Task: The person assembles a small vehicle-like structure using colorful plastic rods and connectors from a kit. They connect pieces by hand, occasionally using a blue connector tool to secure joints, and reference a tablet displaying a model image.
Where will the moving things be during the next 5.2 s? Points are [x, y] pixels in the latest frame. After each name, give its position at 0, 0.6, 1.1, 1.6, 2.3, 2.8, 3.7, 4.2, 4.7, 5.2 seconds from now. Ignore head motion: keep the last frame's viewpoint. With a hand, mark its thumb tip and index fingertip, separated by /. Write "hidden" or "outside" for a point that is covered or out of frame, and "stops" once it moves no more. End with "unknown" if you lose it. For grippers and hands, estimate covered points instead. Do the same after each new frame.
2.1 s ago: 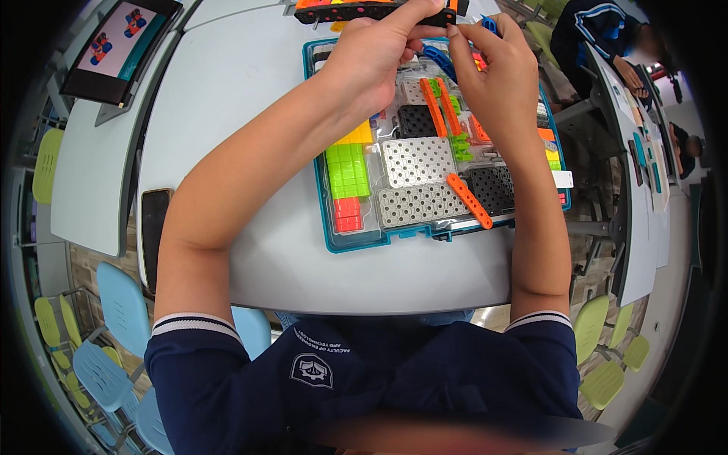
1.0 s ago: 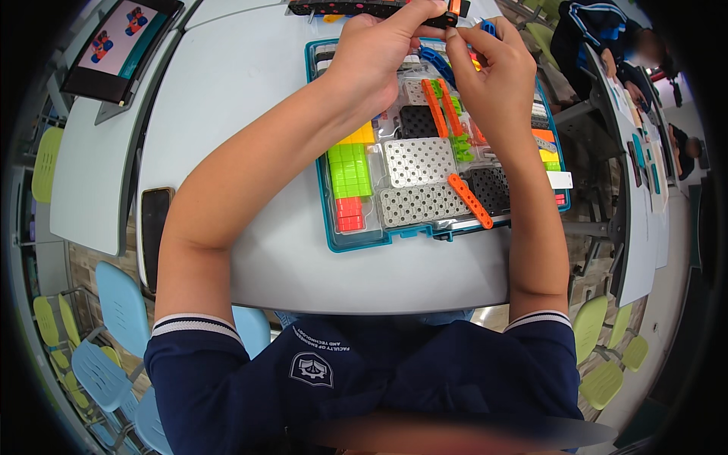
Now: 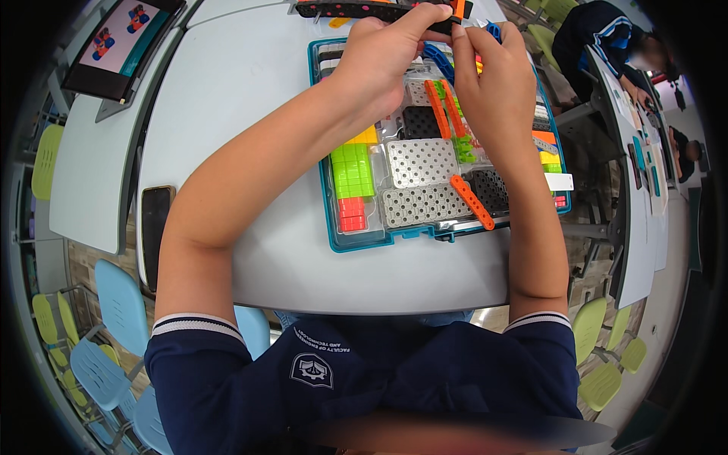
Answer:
blue connector pliers: [464, 57] [499, 87] [492, 60] [474, 72] [479, 76] [494, 81] [541, 74] [545, 71] [536, 68] [521, 80]
black beam with yellow connector and orange rods: [378, 10] [417, 3] outside [384, 1] [383, 4] [397, 2] [417, 5] [418, 7] [410, 4] [400, 8]
left hand: [443, 11]/[437, 22] [445, 0]/[447, 10] outside [446, 3]/outside [448, 11]/[445, 4] [449, 9]/[443, 6] [447, 21]/[446, 2] [447, 25]/[445, 5] [451, 17]/[452, 5] [438, 20]/[436, 13]
right hand: [451, 31]/[462, 42] [498, 58]/[488, 22] [476, 37]/[478, 19] [468, 31]/[468, 20] [466, 36]/[466, 22] [485, 29]/[479, 22] [504, 34]/[463, 50] [516, 42]/[464, 49] [519, 37]/[467, 31] [482, 35]/[460, 53]

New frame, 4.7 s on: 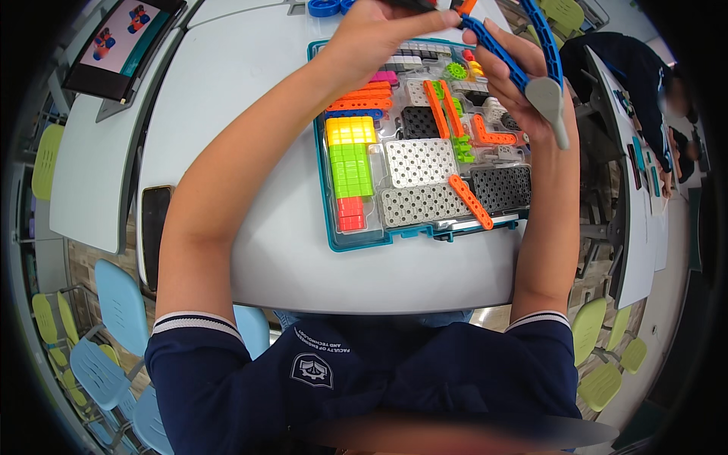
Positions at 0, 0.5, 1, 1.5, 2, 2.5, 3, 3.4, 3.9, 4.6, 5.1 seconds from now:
blue connector pliers: [535, 68] [520, 80] [513, 45] [471, 21] [526, 31] [517, 73] [528, 70] [530, 74] [540, 84] [620, 120] [626, 123]
black beam with yellow connector and orange rods: [409, 5] [400, 9] [400, 9] [396, 12] [387, 8] [386, 33] [390, 25] [387, 19] [383, 21] [365, 43] [365, 43]
black beam with orange brackets: [468, 6] hidden hidden hidden [487, 27] [478, 58] [476, 64] [478, 65] [497, 59] [582, 71] [587, 74]
gray wheel with black tire: [456, 7] [455, 8] [448, 19] [444, 31] [433, 31] [415, 75] [428, 54] [427, 35] [418, 42] [396, 43] [396, 43]
blue gear assembly: hidden hidden hidden hidden outside [451, 61] [450, 67] [453, 66] [466, 50] [552, 42] [556, 42]
orange rubber band: hidden hidden hidden hidden outside [464, 30] [492, 66] [492, 66] [492, 66] [492, 66] [474, 56]
left hand: [450, 18]/[451, 6] [437, 21]/[435, 14] [449, 58]/[437, 41] [434, 65]/[432, 44] [415, 65]/[407, 39] [387, 101]/[388, 68] [405, 85]/[398, 55] [407, 61]/[391, 40] [407, 67]/[391, 44] [399, 18]/[376, 2] [443, 43]/[452, 37]
right hand: [518, 38]/[466, 32] [481, 35]/[460, 54] [478, 11]/[470, 16] [401, 5]/outside outside [464, 39]/[477, 55] [478, 31]/[495, 55] [478, 40]/[493, 52] [493, 55]/[501, 66] [585, 55]/[591, 80] [589, 59]/[600, 87]

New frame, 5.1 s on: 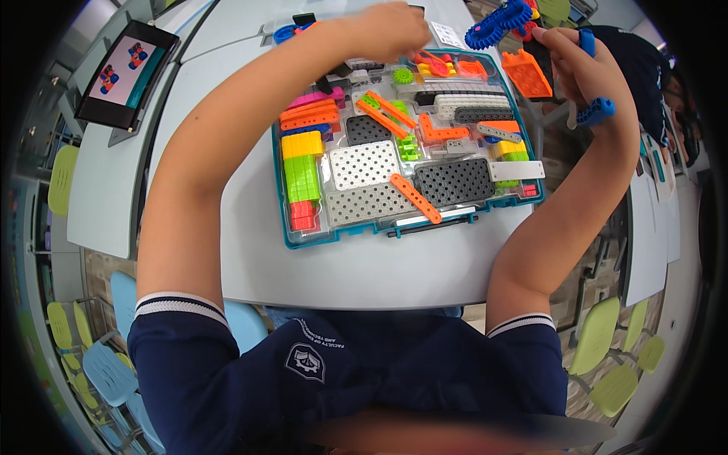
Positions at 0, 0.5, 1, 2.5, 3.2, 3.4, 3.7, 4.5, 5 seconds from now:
blue connector pliers: [590, 91] [590, 95] [504, 70] [560, 69] [495, 50] [453, 15] outside [462, 5] [444, 55]
black beam with yellow connector and orange rods: [323, 80] [323, 80] [323, 80] [323, 80] [323, 80] [323, 80] [323, 80] [323, 80] [312, 55]
black beam with orange brackets: [536, 48] [535, 52] [444, 53] [496, 19] [444, 23] [412, 5] outside outside outside
blue gear assembly: [498, 24] [498, 25] [401, 42] hidden outside stops
orange rubber band: [425, 58] [355, 1] hidden [353, 1] stops
left hand: [403, 51]/[410, 44] [334, 3]/outside [394, 15]/[386, 21] outside [283, 7]/[280, 2] [263, 20]/[267, 15] [265, 27]/[266, 22] [270, 14]/[257, 13] [326, 54]/[308, 64]
right hand: [534, 31]/[554, 58] [534, 30]/[539, 50] [433, 36]/[449, 53] [497, 0]/[485, 9] [441, 12]/[441, 26] outside/[411, 5] outside outside [455, 30]/[451, 15]

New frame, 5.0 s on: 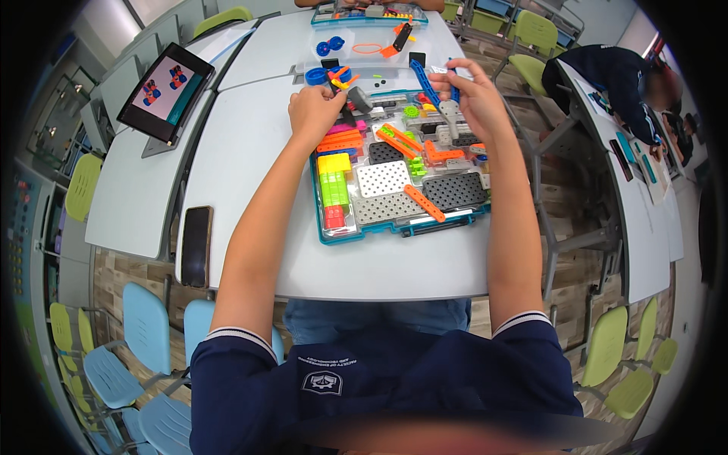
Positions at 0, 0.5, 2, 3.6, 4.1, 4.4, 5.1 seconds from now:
blue connector pliers: [441, 93] [452, 84] [439, 111] [421, 166] [420, 151] [416, 159] [420, 152]
black beam with yellow connector and orange rods: [339, 93] [341, 74] [352, 98] [352, 124] stops
gray wheel with black tire: [359, 100] [360, 99] [368, 145] [385, 169] stops
left hand: [347, 94]/[331, 103] [343, 75]/[341, 82] [362, 108]/[369, 87] [348, 115]/[360, 102] [341, 112]/[358, 102] [341, 112]/[358, 103] [345, 117]/[360, 103]
right hand: [448, 72]/[445, 59] [455, 77]/[435, 65] [401, 104]/[400, 103] [398, 171]/[388, 136] [397, 156]/[392, 126] [393, 156]/[392, 131] [397, 150]/[398, 128]

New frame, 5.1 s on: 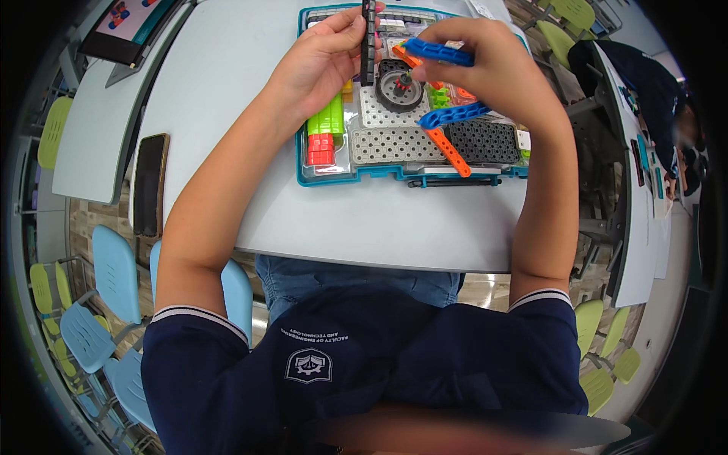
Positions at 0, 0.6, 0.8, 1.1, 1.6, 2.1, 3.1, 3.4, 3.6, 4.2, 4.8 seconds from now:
blue connector pliers: [449, 84] [467, 62] [449, 87] [444, 85] [475, 69] [524, 62] [568, 62] [550, 58] [542, 56] [544, 57] [523, 37]
black beam with yellow connector and orange rods: [369, 27] [388, 29] [365, 24] [353, 22] [343, 30] [375, 16] hidden hidden hidden hidden outside
gray wheel with black tire: [399, 89] [399, 89] [399, 89] [399, 89] [399, 89] [399, 86] outside outside outside outside outside
thin metal axle: [404, 82] [403, 82] [402, 82] [403, 80] [423, 61] [464, 45] [515, 35] [502, 36] [494, 39] [496, 40] [494, 21]
left hand: [354, 24]/[376, 13] [362, 17]/[379, 12] [346, 5]/outside outside [344, 10]/outside [395, 117]/[368, 55] outside outside outside outside [466, 7]/[459, 15]
right hand: [420, 76]/[424, 50] [424, 54]/[431, 39] [411, 77]/[414, 54] [409, 70]/[414, 48] [432, 48]/[443, 40] [477, 32]/[483, 31] [533, 30]/[533, 19] [517, 28]/[518, 18] [508, 28]/[510, 18] [512, 30]/[515, 23] [485, 7]/[478, 7]

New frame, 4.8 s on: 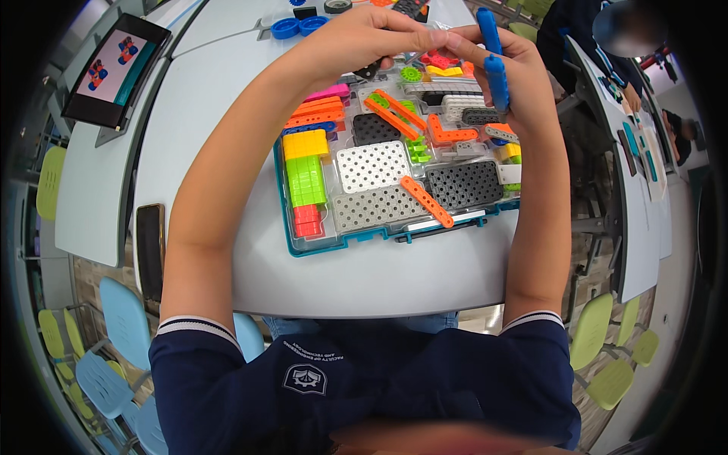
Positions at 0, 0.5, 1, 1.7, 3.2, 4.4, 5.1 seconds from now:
blue connector pliers: [495, 66] [517, 60] [592, 75] [436, 4] [489, 39] [412, 62] [415, 60]
black beam with yellow connector and orange rods: [392, 28] [395, 9] hidden hidden [321, 11] [344, 55] [357, 52]
thin metal axle: [464, 51] [460, 35] [536, 24] hidden hidden hidden hidden
left hand: [433, 42]/[427, 49] [415, 45]/[409, 51] outside outside outside [340, 36]/[354, 23] [357, 44]/[355, 24]
right hand: [452, 41]/[445, 39] [500, 31]/[491, 25] [566, 29]/[557, 25] outside [460, 16]/[450, 18] [381, 50]/[386, 42] [387, 48]/[389, 44]

